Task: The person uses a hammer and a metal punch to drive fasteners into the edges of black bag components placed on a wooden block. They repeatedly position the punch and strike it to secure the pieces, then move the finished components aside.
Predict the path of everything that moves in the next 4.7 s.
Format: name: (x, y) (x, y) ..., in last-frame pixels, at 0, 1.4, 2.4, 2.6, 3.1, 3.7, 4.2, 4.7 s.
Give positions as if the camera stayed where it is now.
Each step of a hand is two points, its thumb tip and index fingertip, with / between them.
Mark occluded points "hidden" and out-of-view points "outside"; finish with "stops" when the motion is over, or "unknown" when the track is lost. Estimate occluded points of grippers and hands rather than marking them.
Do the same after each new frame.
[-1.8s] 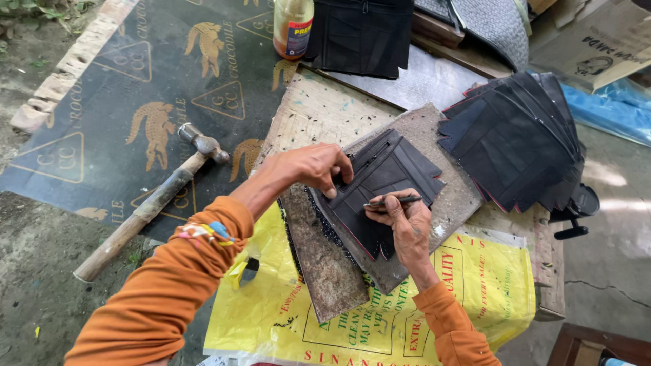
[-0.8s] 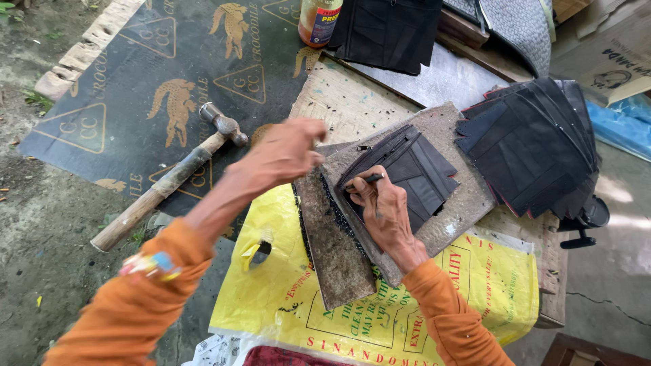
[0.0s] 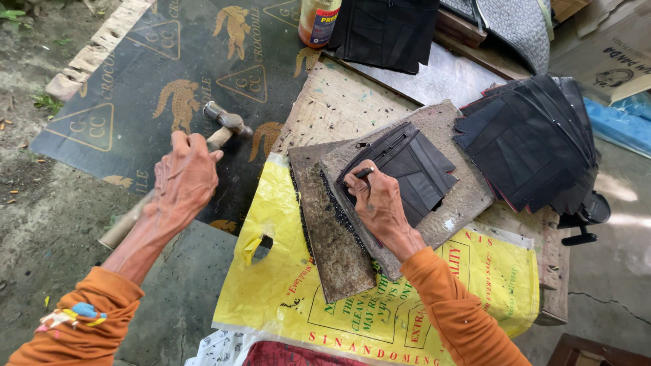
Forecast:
ball-peen hammer with wooden handle: (183, 173) (301, 167) (328, 180) (357, 115) (302, 193) (304, 190) (298, 176) (338, 167)
slim black metal punch: (358, 177) (364, 179) (359, 182) (358, 182) (374, 190) (373, 195) (372, 189) (364, 190)
left hand: (223, 151)/(201, 150) (329, 173)/(299, 173) (358, 184)/(329, 182) (367, 143)/(349, 145) (320, 199)/(294, 198) (321, 195)/(299, 198) (315, 184)/(289, 186) (357, 176)/(335, 178)
right hand: (348, 173)/(353, 178) (358, 178)/(359, 182) (354, 185)/(358, 185) (351, 185)/(358, 184) (370, 183)/(368, 188) (371, 190)/(366, 197) (368, 187)/(366, 194) (357, 188)/(365, 193)

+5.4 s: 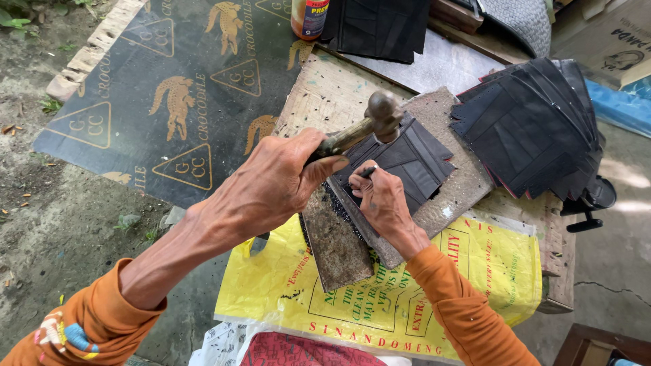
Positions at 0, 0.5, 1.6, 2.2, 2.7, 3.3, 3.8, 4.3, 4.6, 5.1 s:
ball-peen hammer with wooden handle: (317, 153) (337, 109) (312, 167) (329, 183) (312, 166) (366, 115) (316, 167) (328, 163) (352, 159) (336, 189)
slim black metal punch: (363, 175) (356, 175) (366, 179) (367, 191) (371, 183) (367, 184) (374, 188) (372, 190) (372, 192) (374, 198)
left hand: (338, 166)/(318, 161) (351, 131)/(330, 131) (332, 173)/(310, 170) (351, 193)/(325, 181) (333, 177)/(305, 173) (385, 131)/(374, 132) (337, 180)/(310, 175) (348, 173)/(327, 167) (383, 167)/(356, 161) (350, 195)/(325, 188)
right hand: (354, 172)/(356, 180) (348, 176)/(356, 180) (357, 178)/(361, 185) (363, 186)/(358, 180) (365, 180)/(366, 186) (364, 186)/(361, 176) (367, 186)/(370, 192) (366, 188)/(369, 195) (366, 191)/(372, 195) (369, 193)/(372, 195)

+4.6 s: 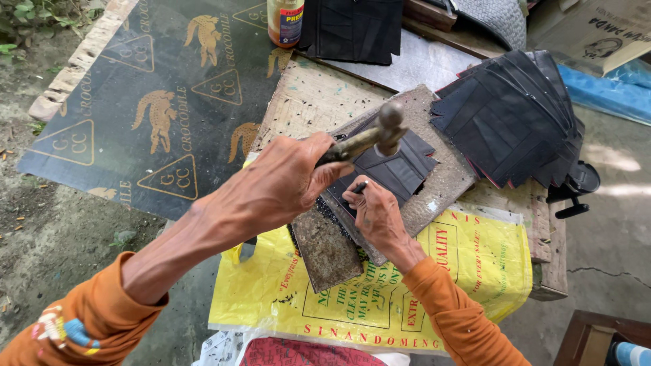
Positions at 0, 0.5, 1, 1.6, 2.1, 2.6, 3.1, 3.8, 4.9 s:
ball-peen hammer with wooden handle: (325, 159) (316, 190) (295, 194) (286, 180) (283, 166) (311, 156) (300, 168) (295, 166) (289, 175)
slim black metal punch: (356, 191) (359, 198) (369, 187) (355, 179) (352, 179) (346, 180) (349, 180) (353, 182) (367, 185)
left hand: (354, 165)/(330, 161) (328, 194)/(305, 190) (309, 201)/(288, 197) (299, 189)/(278, 185) (298, 174)/(274, 173) (336, 157)/(311, 158) (312, 176)/(292, 173) (314, 173)/(292, 168) (301, 184)/(280, 181)
right hand: (350, 191)/(356, 194) (353, 193)/(356, 195) (369, 181)/(365, 187) (350, 177)/(349, 184) (344, 177)/(347, 183) (340, 181)/(344, 181) (340, 181)/(349, 186) (346, 179)/(350, 187) (364, 178)/(365, 189)

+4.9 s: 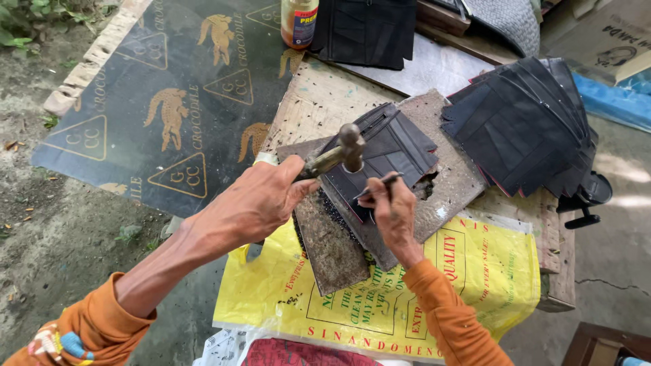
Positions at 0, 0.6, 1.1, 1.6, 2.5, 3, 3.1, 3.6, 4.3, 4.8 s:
ball-peen hammer with wooden handle: (300, 175) (288, 173) (315, 134) (318, 134) (315, 142) (314, 144) (314, 144) (317, 144) stops
slim black metal punch: (376, 187) (395, 196) (413, 174) (376, 179) (398, 192) (393, 180) (393, 181) (391, 184) (402, 195) (377, 180)
black leather zippered panel: (378, 159) (378, 159) (367, 136) (367, 131) (366, 136) (369, 137) (368, 137) (371, 137) (365, 139) (365, 138)
left hand: (312, 185)/(291, 181) (298, 183)/(280, 179) (328, 161)/(311, 138) (321, 159)/(313, 139) (332, 170)/(309, 146) stops
right hand: (374, 179)/(374, 190) (397, 187)/(389, 192) (414, 166)/(409, 171) (376, 171)/(373, 177) (396, 172)/(397, 171) (369, 181)/(387, 171) (367, 181)/(386, 172) (368, 180)/(387, 169) (398, 184)/(385, 181) (371, 180)/(378, 175)

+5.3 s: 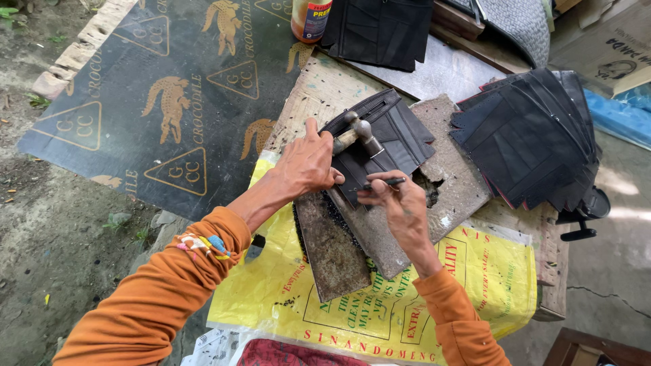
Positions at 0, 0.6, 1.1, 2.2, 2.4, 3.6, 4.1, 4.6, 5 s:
ball-peen hammer with wooden handle: (328, 150) (326, 118) (264, 203) (265, 237) (266, 236) (332, 166) (358, 133) (300, 173) (301, 174)
slim black metal punch: (380, 184) (367, 180) (363, 178) (363, 179) (366, 178) (359, 179) (363, 179) stops
left hand: (341, 182)/(319, 150) (347, 134)/(322, 117) (284, 203)/(270, 207) (278, 235)/(265, 239) (278, 235)/(266, 240) (351, 178)/(331, 172) (389, 147)/(370, 148) (319, 180)/(295, 177) (321, 182)/(296, 180)
right hand: (375, 181)/(371, 179) (364, 177)/(365, 180) (356, 176)/(359, 178) (356, 176)/(355, 177) (358, 176)/(355, 177) (352, 180)/(355, 174) (353, 180)/(357, 177) (361, 178)/(364, 183) (360, 177)/(362, 183)

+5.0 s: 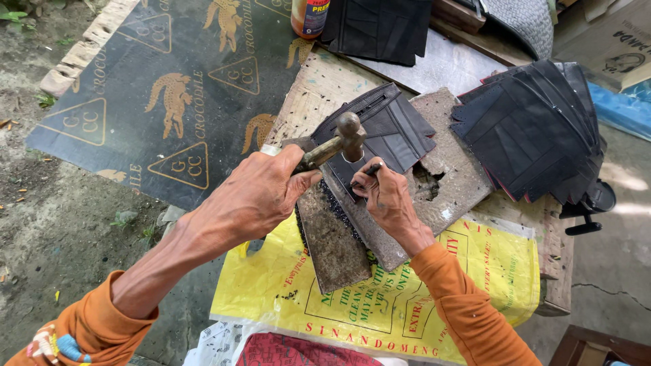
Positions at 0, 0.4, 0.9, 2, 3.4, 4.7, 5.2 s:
ball-peen hammer with wooden handle: (299, 167) (329, 171) (328, 170) (342, 158) (199, 175) stops
slim black metal punch: (366, 174) (361, 179) (357, 175) (365, 181) (380, 186) (442, 251) (398, 194)
black leather zippered panel: (375, 140) (375, 140) (375, 140) (375, 140) (375, 140) (401, 193) (400, 189)
left hand: (318, 174)/(294, 173) (343, 170)/(326, 176) (345, 183)/(322, 180) (359, 173)/(334, 172) (226, 171)/(209, 166) (349, 139)/(353, 137) (356, 148)/(354, 148)
right hand: (359, 172)/(362, 178) (357, 177)/(358, 178) (361, 179)/(362, 179) (359, 182)/(364, 184) (385, 172)/(375, 182) (445, 240)/(437, 257) (405, 185)/(393, 194)

